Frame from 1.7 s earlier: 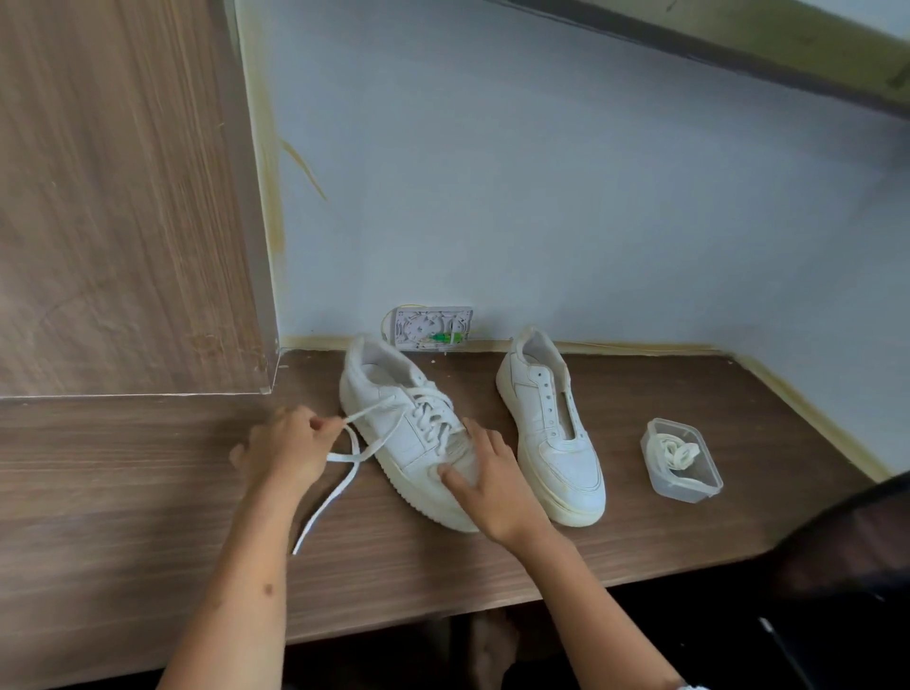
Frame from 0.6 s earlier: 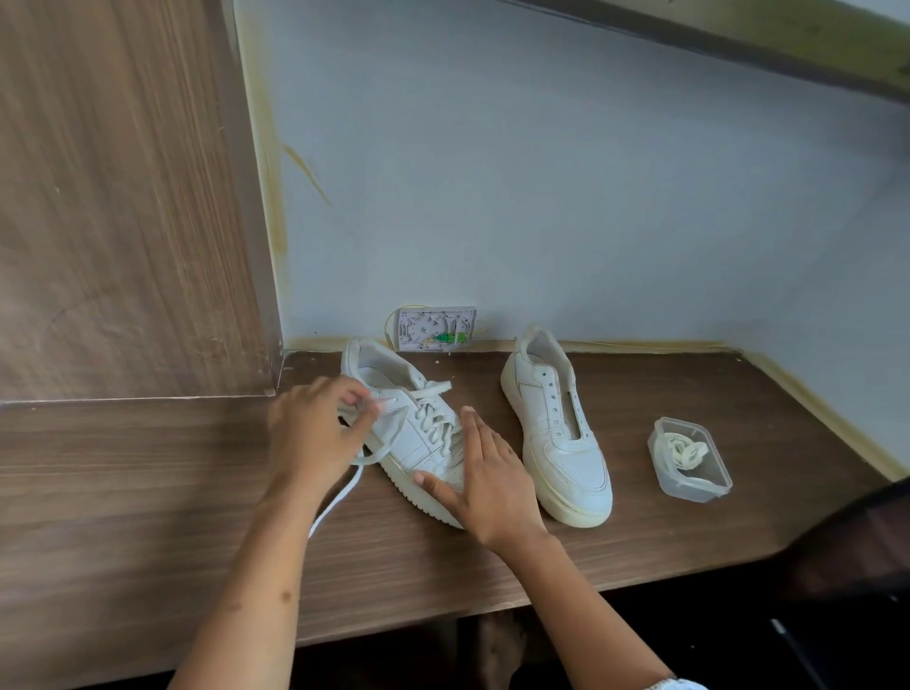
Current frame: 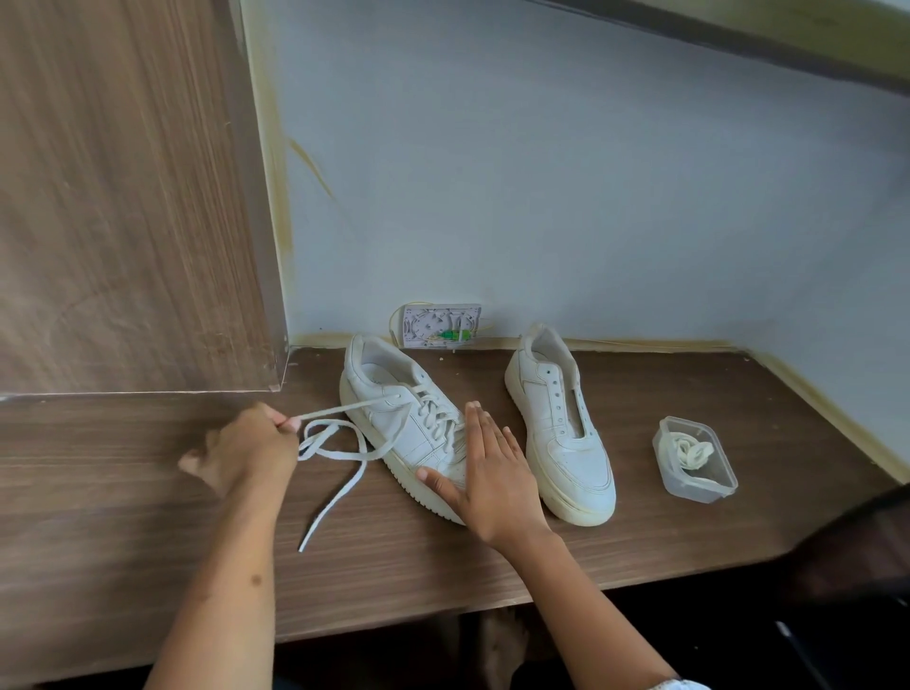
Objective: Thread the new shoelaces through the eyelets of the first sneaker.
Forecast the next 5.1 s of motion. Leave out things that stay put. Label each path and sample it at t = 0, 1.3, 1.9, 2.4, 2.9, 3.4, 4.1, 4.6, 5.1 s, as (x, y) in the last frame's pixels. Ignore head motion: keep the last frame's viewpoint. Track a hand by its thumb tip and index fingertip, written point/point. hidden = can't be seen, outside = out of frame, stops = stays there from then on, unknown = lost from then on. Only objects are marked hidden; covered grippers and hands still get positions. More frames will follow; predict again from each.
white sneaker: (415, 434) (425, 454) (429, 454) (433, 453) (433, 453) (433, 453) (433, 453) (424, 469) (415, 477)
white shoelace: (370, 431) (416, 443) (414, 442) (421, 422) (432, 445) (434, 445) (431, 440) (424, 452) (417, 457)
left hand: (284, 415)/(278, 418) (429, 411)/(418, 349) (404, 434)/(426, 386) (349, 367)/(349, 378) (462, 413)/(456, 384) (472, 416)/(472, 386) (435, 376)/(442, 361) (414, 379)/(424, 388) (437, 378)/(443, 387)
right hand: (423, 467)/(473, 398) (401, 477)/(403, 434) (469, 399)/(460, 419) (489, 390)/(485, 414) (459, 405)/(452, 404) (465, 409)/(468, 386) (458, 375)/(467, 362) (430, 444)/(461, 440) (451, 422)/(446, 387)

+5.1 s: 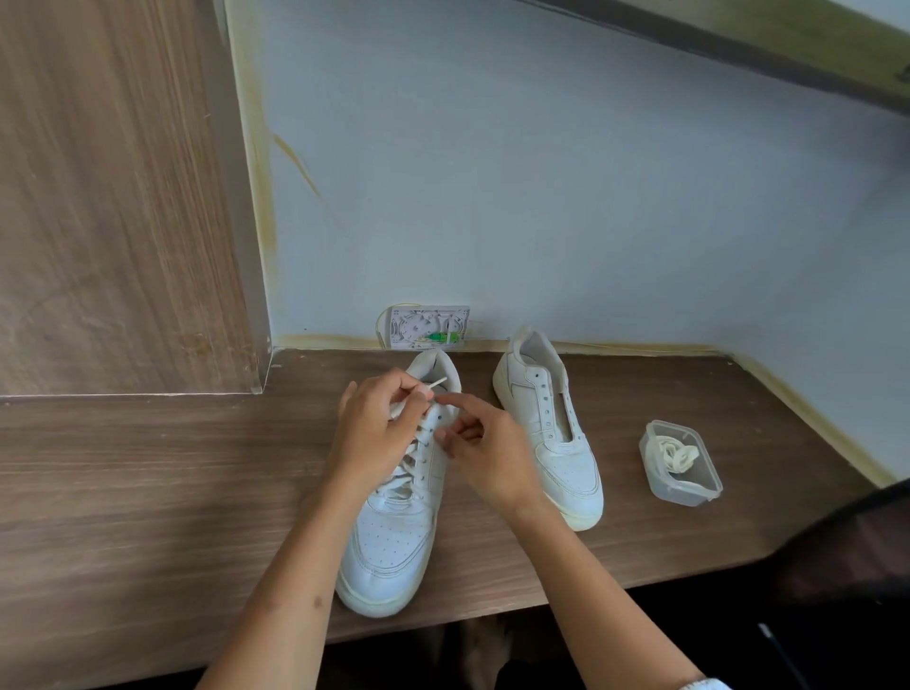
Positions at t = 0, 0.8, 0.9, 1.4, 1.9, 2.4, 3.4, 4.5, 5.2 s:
left hand: (425, 382)/(431, 391) (420, 406)/(419, 410) (422, 408)/(422, 413) (428, 417)/(429, 422) (409, 399)/(430, 398) (395, 406)/(410, 401) (384, 406)/(401, 412) (392, 430)/(394, 425) (365, 401)/(372, 406)
right hand: (439, 426)/(434, 390) (430, 432)/(444, 413) (429, 431)/(445, 412) (445, 422)/(441, 428) (514, 410)/(507, 417) (444, 424)/(450, 431) (484, 415)/(489, 430) (508, 425)/(520, 441) (504, 421)/(508, 440)

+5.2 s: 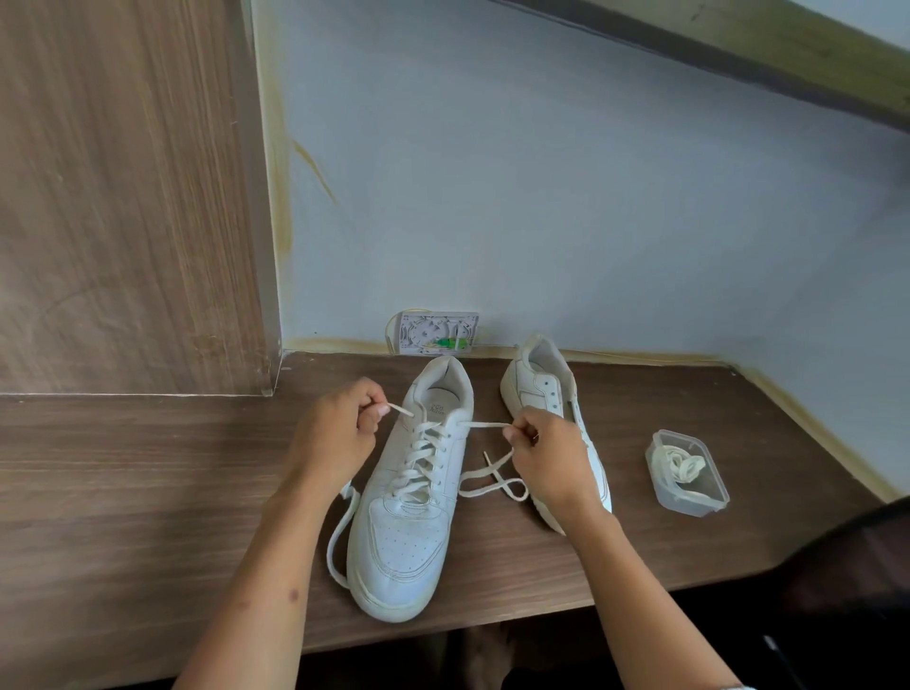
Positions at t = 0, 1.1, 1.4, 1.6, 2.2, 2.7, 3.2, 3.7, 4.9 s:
white shoelace: (421, 455) (419, 471) (415, 464) (417, 465) (424, 460) (421, 449) (429, 432) (420, 443) (424, 441)
left hand: (377, 406)/(385, 411) (439, 440)/(444, 434) (423, 432)/(430, 418) (430, 442)/(436, 426) (434, 422)/(436, 412) (415, 390)/(428, 387) (367, 373)/(364, 375) (389, 420)/(390, 403) (376, 419)/(381, 429)
right hand: (514, 428)/(519, 447) (468, 434)/(458, 424) (450, 422)/(424, 419) (439, 434)/(425, 433) (447, 420)/(447, 427) (483, 390)/(483, 379) (557, 407)/(547, 409) (493, 450)/(482, 406) (518, 442)/(503, 444)

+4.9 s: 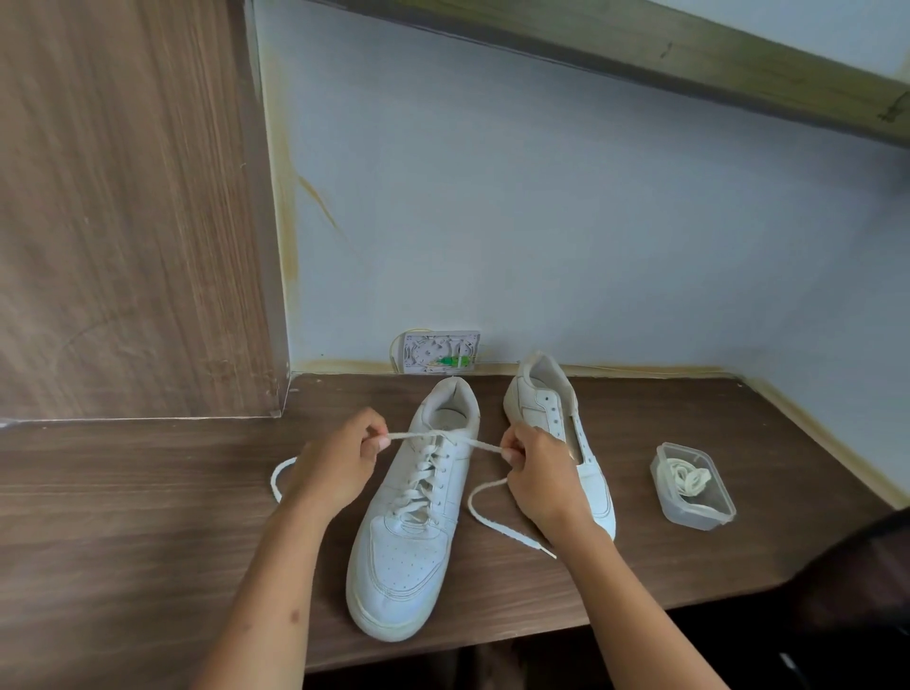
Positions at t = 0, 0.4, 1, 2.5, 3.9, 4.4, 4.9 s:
white sneaker: (412, 509) (412, 509) (412, 509) (412, 509) (412, 509) (415, 507) (401, 460)
white shoelace: (427, 458) (429, 480) (428, 468) (428, 464) (428, 466) (431, 461) (409, 415)
left hand: (380, 437)/(385, 447) (427, 451)/(441, 474) (433, 396)/(439, 438) (433, 402)/(444, 406) (436, 435)/(434, 405) (471, 509)/(408, 418) (440, 444)/(373, 398)
right hand: (520, 457)/(505, 459) (441, 467)/(442, 487) (441, 433)/(448, 372) (457, 424)/(445, 437) (466, 405)/(459, 382) (489, 391)/(477, 407) (529, 473)/(588, 435)

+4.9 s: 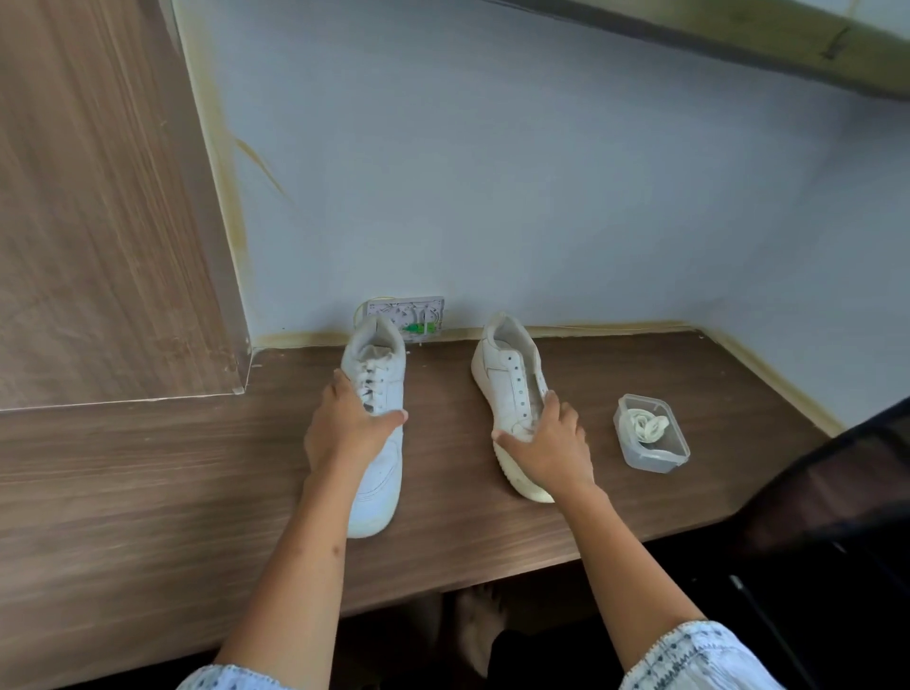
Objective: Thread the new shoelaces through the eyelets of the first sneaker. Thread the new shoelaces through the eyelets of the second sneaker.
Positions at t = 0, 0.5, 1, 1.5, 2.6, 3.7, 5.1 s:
white sneaker: (518, 410) (502, 421) (507, 422) stops
white shoelace: (371, 381) (379, 383) (395, 393) stops
white shoelace: (646, 425) (646, 425) (630, 419) (642, 401) (594, 431) (611, 440) (611, 437)
left hand: (405, 408)/(335, 368) (405, 423)/(377, 350) (480, 419)/(469, 352) (479, 416)/(486, 380) (525, 417)/(547, 413) (513, 424)/(517, 425) (500, 394)/(494, 399)
right hand: (493, 431)/(550, 391) (483, 422)/(523, 412) (649, 421)/(640, 415) (653, 402)/(646, 391) (557, 421)/(560, 398) (532, 428)/(534, 437) (510, 410)/(509, 405)

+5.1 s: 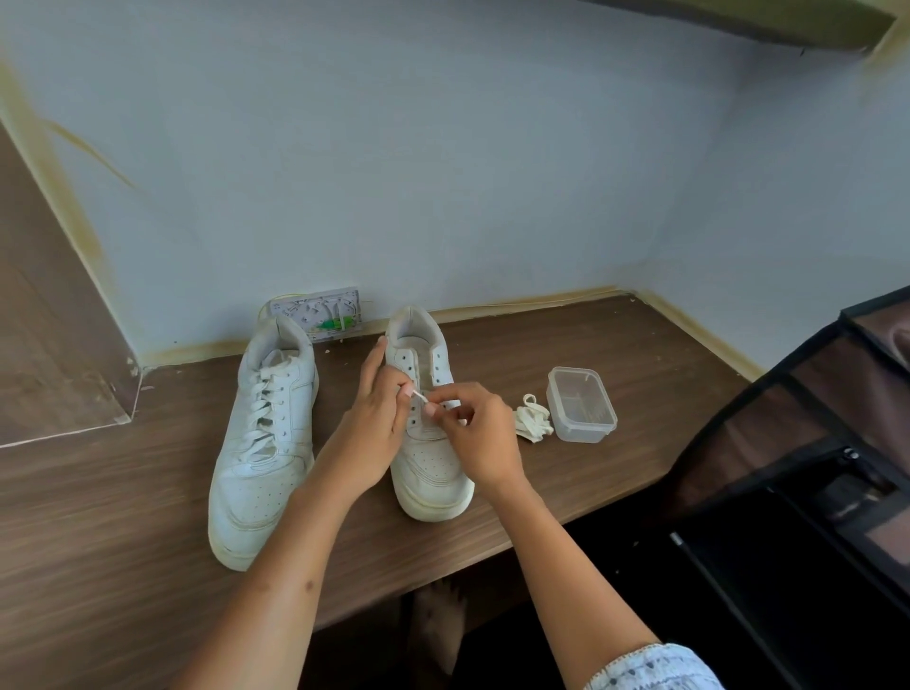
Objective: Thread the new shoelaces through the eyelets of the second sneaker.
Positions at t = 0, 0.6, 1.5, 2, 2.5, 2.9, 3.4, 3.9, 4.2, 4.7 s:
white sneaker: (427, 415) (423, 416) (423, 415) (423, 416) (407, 402) stops
white shoelace: (530, 418) (529, 420) (522, 421) (526, 420) (522, 421) (501, 434) (496, 426) (472, 388) stops
left hand: (410, 389)/(409, 394) (409, 429)/(426, 398) (412, 431)/(416, 408) (418, 431)/(412, 425) (363, 399)/(360, 401) (351, 407)/(346, 396) (380, 395)/(381, 406) (388, 403)/(377, 387) (400, 401)/(398, 409) (367, 394)/(367, 382)
right hand: (424, 403)/(424, 398) (446, 410)/(436, 408) (414, 413)/(413, 418) (426, 442)/(452, 416) (429, 458)/(452, 431) (420, 453)/(436, 417) (418, 452)/(444, 416) stops

